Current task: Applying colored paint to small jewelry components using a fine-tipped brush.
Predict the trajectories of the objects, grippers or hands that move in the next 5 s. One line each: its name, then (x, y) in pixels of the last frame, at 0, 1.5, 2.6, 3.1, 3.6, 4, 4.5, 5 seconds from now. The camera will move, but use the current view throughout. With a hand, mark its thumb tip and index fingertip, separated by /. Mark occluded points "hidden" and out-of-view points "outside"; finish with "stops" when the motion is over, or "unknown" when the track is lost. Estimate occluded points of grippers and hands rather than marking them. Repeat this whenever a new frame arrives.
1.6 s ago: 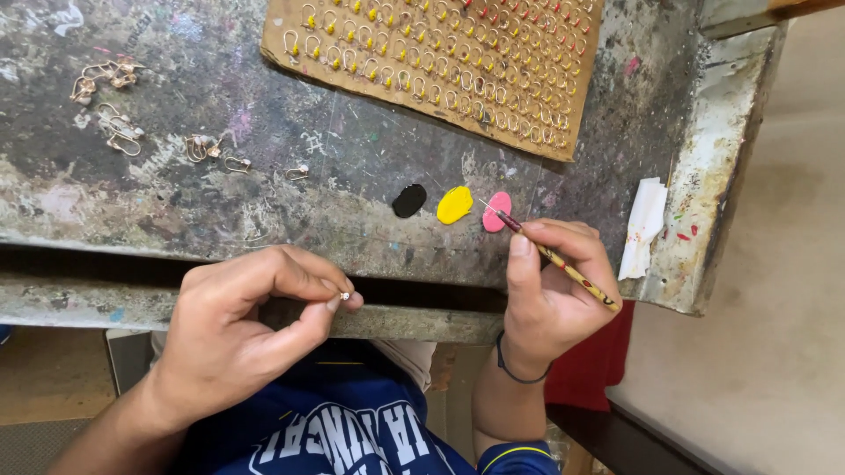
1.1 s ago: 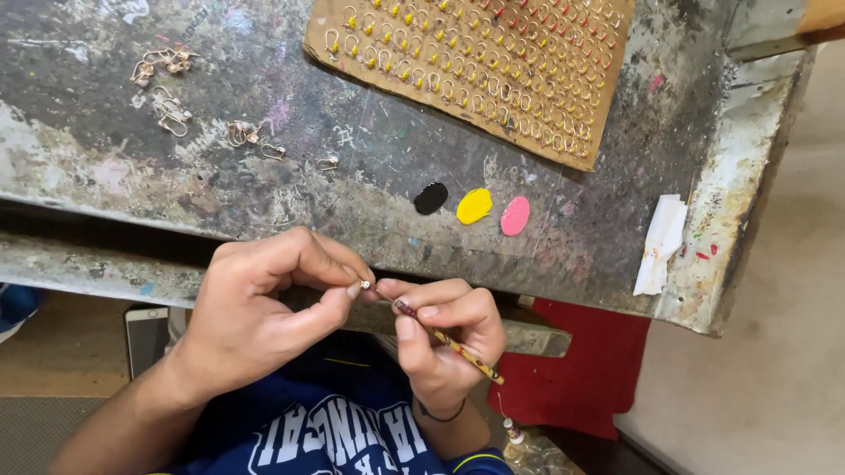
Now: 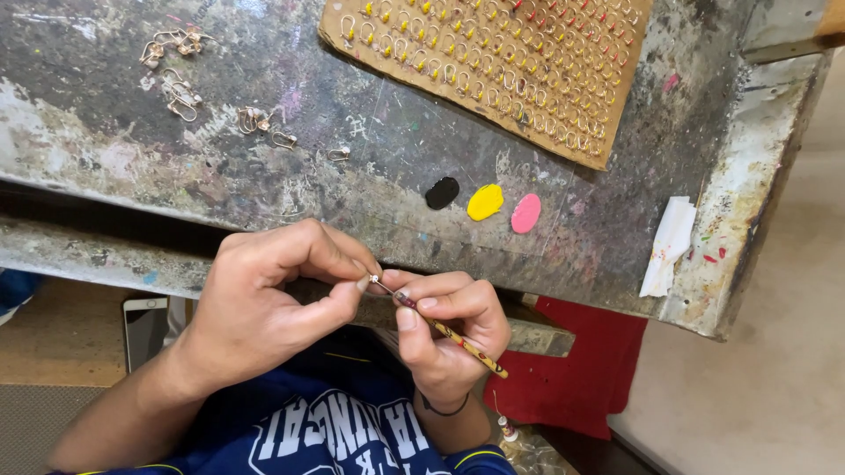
fine-tipped brush with patterned yellow handle: (445, 331) (568, 286) (571, 261) (453, 334) (447, 331) (444, 329) (605, 343) (657, 305)
right hand: (406, 307)/(429, 314) (536, 253)/(543, 251) (541, 234)/(547, 230) (417, 316)/(440, 323) (407, 309)/(429, 315) (405, 309)/(426, 314) (589, 299)/(606, 311) (656, 274)/(666, 279)

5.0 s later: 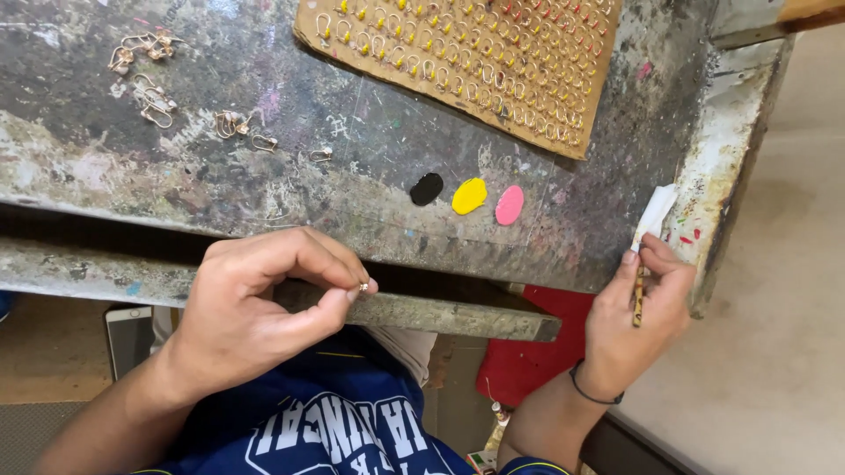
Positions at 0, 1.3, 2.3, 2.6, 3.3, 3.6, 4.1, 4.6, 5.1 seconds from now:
fine-tipped brush with patterned yellow handle: (639, 288) (574, 263) (445, 326) stops
right hand: (637, 258)/(646, 263) (550, 242)/(553, 243) (410, 310)/(434, 312) stops

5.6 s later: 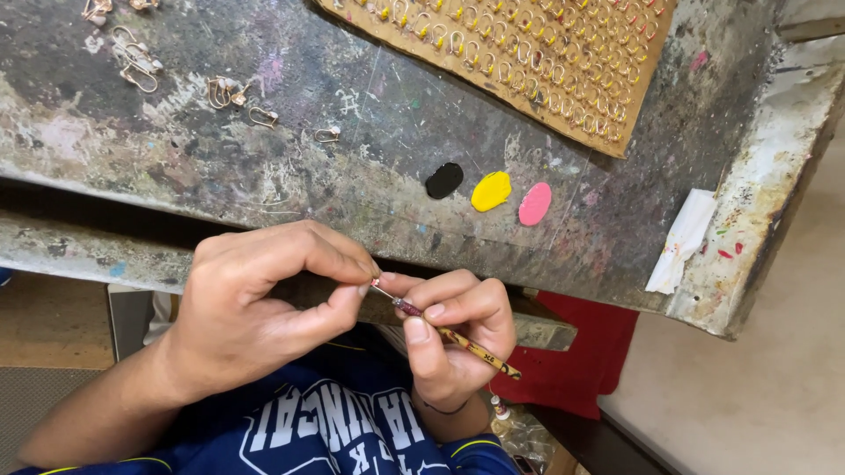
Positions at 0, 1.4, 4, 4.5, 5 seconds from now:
fine-tipped brush with patterned yellow handle: (448, 332) (449, 329) (669, 330) (699, 354) (681, 368)
right hand: (418, 317)/(437, 318) (421, 313)/(439, 313) (659, 282)/(662, 299) (696, 315)/(689, 329) (662, 326)/(646, 324)

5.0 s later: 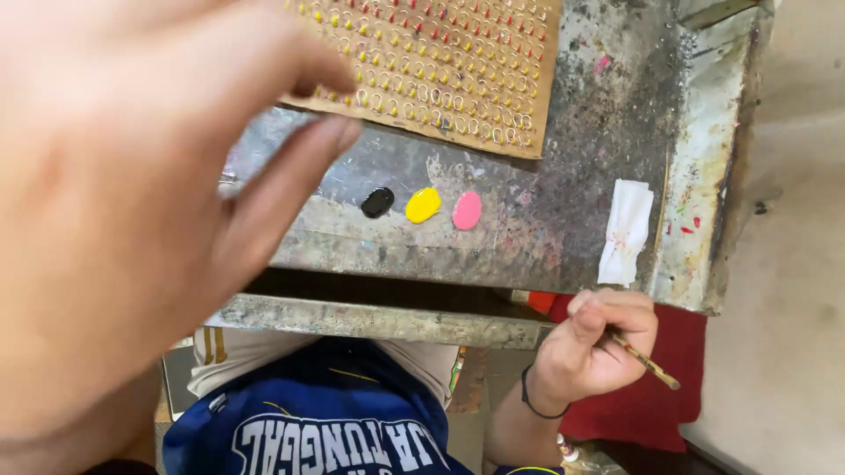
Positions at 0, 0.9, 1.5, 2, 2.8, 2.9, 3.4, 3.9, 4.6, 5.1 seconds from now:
fine-tipped brush with patterned yellow handle: (626, 346) (489, 270) (456, 240) (453, 239) (400, 340) (397, 345) (387, 340) stops
small gold clip earring: (228, 177) hidden hidden (322, 292) (307, 298) (307, 299) (308, 304) stops
left hand: (219, 176)/(195, 158) (307, 292)/(313, 287) (313, 297)/(328, 295) (311, 293)/(315, 294) (298, 297)/(290, 302) (298, 297)/(291, 301) (296, 303)/(290, 309) stops
right hand: (596, 307)/(595, 310) (455, 247)/(465, 243) (426, 218)/(424, 225) (423, 219)/(422, 224) (373, 332)/(386, 329) (357, 328)/(377, 330) (342, 327)/(365, 326) stops

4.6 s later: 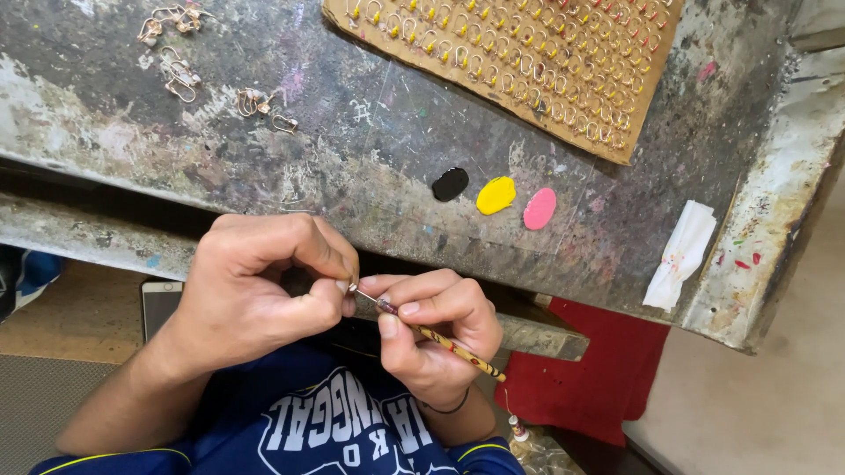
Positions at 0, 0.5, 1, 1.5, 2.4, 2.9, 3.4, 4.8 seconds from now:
fine-tipped brush with patterned yellow handle: (434, 336) (434, 338) (433, 337) (431, 338) (434, 338) (431, 337) (431, 337) (595, 285)
small gold clip earring: (353, 286) (352, 287) (352, 287) (352, 287) (351, 288) (350, 288) (350, 288) (372, 263)
left hand: (339, 279)/(333, 291) (339, 279)/(334, 291) (338, 279)/(334, 291) (336, 279)/(330, 290) (336, 276)/(329, 291) (334, 278)/(328, 290) (333, 278)/(329, 290) (359, 268)/(345, 275)
right hand: (385, 314)/(410, 317) (384, 314)/(410, 317) (384, 317)/(411, 318) (380, 315)/(407, 318) (385, 316)/(411, 319) (383, 315)/(409, 318) (384, 315)/(410, 318) (571, 249)/(575, 249)

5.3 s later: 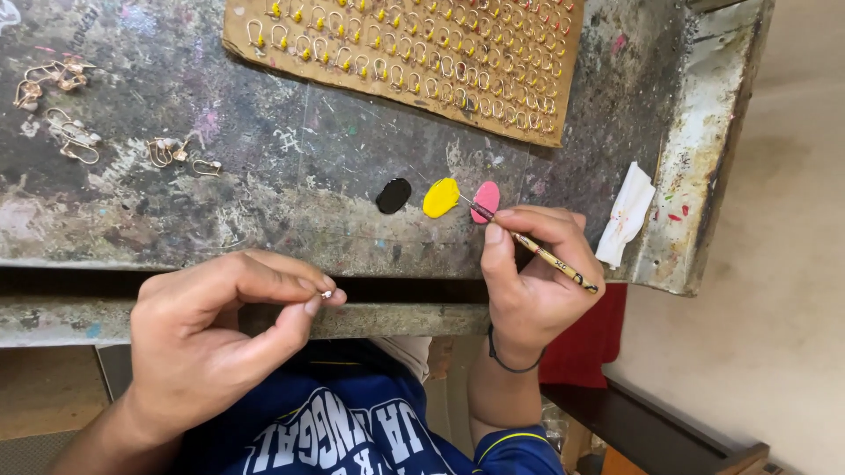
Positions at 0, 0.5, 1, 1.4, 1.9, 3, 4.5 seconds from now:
fine-tipped brush with patterned yellow handle: (532, 245) (542, 272) (416, 340) (412, 341) (410, 339) (410, 339) (532, 290)
small gold clip earring: (326, 294) (321, 298) (324, 303) (321, 307) stops
left hand: (315, 297)/(303, 309) (314, 306)/(293, 317) stops
right hand: (499, 220)/(503, 223) (519, 258)/(529, 259) (372, 324)/(397, 326) (368, 325)/(393, 327) (365, 327)/(389, 326) (366, 328)/(390, 326) (496, 269)/(508, 266)

